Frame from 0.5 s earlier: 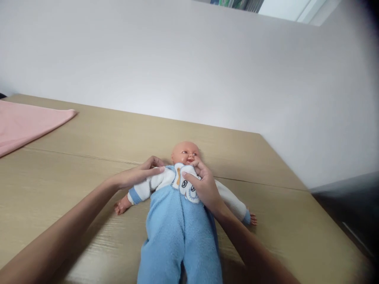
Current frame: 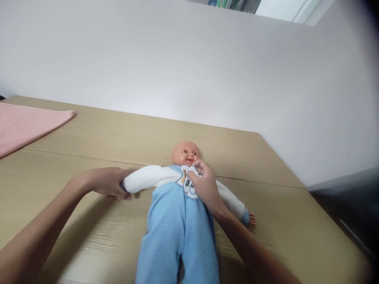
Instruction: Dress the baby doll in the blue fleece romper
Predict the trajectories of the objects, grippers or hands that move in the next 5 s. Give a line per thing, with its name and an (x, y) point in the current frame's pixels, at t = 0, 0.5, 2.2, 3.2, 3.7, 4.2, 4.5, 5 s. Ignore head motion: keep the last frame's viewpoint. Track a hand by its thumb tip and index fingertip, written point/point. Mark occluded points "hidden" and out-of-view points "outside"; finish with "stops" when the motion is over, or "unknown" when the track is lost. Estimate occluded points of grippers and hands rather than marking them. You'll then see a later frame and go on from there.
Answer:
blue fleece romper: (181, 210) (181, 212) (178, 212) (178, 213) (176, 213) (175, 215) (178, 217) (177, 218)
left hand: (129, 198)/(141, 185) (120, 191)/(127, 176) (211, 191)/(209, 187) (200, 175)/(200, 176) (192, 177)/(198, 173) (199, 178)/(201, 175) (192, 197)/(195, 192) (149, 196)/(148, 202)
right hand: (184, 170)/(193, 170) (192, 185)/(192, 181) (220, 206)/(214, 205) unknown

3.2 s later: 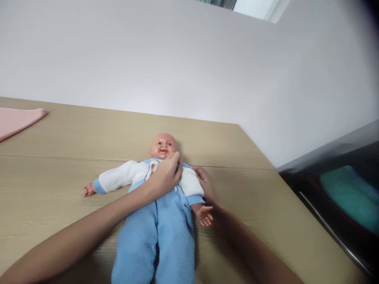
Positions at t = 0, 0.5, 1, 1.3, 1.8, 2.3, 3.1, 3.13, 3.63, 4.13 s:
left hand: (180, 165)/(179, 166) (173, 168)/(178, 164) (179, 168)/(181, 165) (168, 185)/(172, 181) (128, 190)/(129, 196) (130, 187)/(130, 186) (191, 186)/(193, 168) (191, 184)/(192, 168) (182, 165)/(180, 155) (157, 151)/(156, 146)

